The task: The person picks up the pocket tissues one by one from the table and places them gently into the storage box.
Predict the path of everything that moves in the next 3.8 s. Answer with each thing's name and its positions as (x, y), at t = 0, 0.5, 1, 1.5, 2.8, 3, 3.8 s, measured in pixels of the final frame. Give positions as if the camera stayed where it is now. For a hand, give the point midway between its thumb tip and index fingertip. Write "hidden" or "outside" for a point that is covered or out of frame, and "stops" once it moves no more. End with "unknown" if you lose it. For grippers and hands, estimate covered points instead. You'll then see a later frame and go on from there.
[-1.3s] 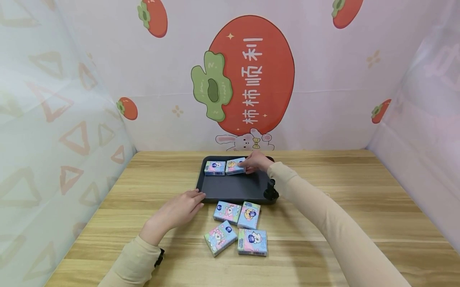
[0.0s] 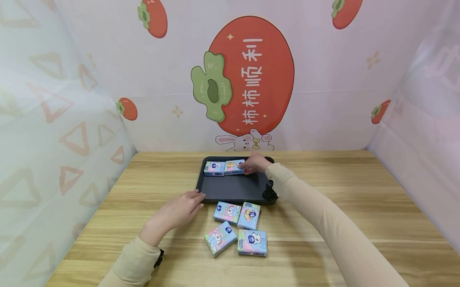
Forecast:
right hand: (237, 165) (238, 166) (238, 167) (239, 166) (243, 165) (243, 167) (246, 178)

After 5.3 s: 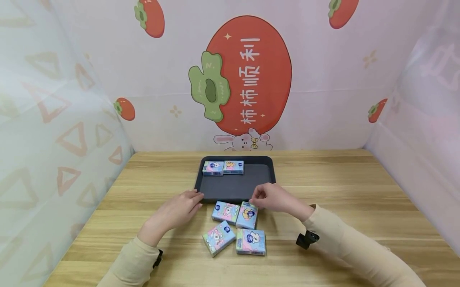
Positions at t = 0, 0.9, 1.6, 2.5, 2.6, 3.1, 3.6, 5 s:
right hand: (249, 204) (252, 223) (255, 235) (256, 240) (256, 240) stops

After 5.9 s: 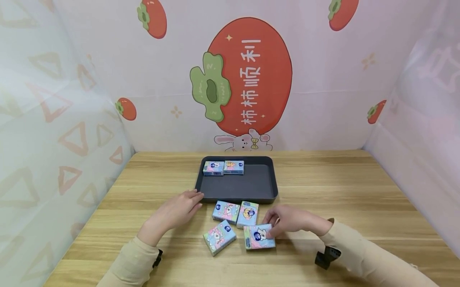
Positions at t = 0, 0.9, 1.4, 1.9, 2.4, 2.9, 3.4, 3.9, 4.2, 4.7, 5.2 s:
blue tissue pack with white cartoon: (259, 237) (263, 220) (263, 207) (263, 194) (262, 185) (261, 179) (260, 172) (257, 168) stops
right hand: (263, 233) (265, 216) (267, 204) (267, 192) (266, 182) (264, 177) (264, 170) (260, 166) (259, 164) stops

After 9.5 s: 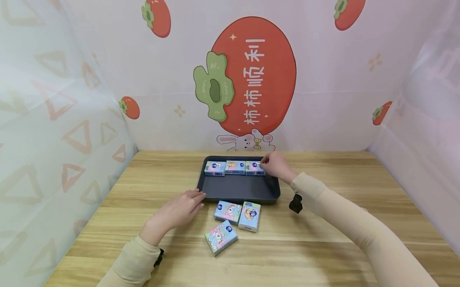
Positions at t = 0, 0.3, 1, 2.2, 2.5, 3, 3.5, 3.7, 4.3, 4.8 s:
right hand: (257, 165) (256, 169) (255, 181) (252, 201) (251, 206) (251, 211) (249, 216) (249, 218) stops

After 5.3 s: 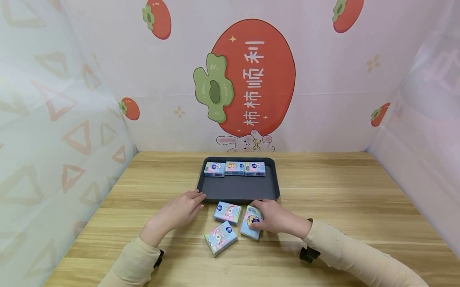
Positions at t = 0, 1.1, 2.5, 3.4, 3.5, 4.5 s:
blue tissue pack with yellow cartoon: (252, 222) (254, 221) (255, 214) (252, 201) (252, 198) (245, 180)
right hand: (247, 217) (253, 214) (256, 206) (255, 193) (254, 191) (248, 174)

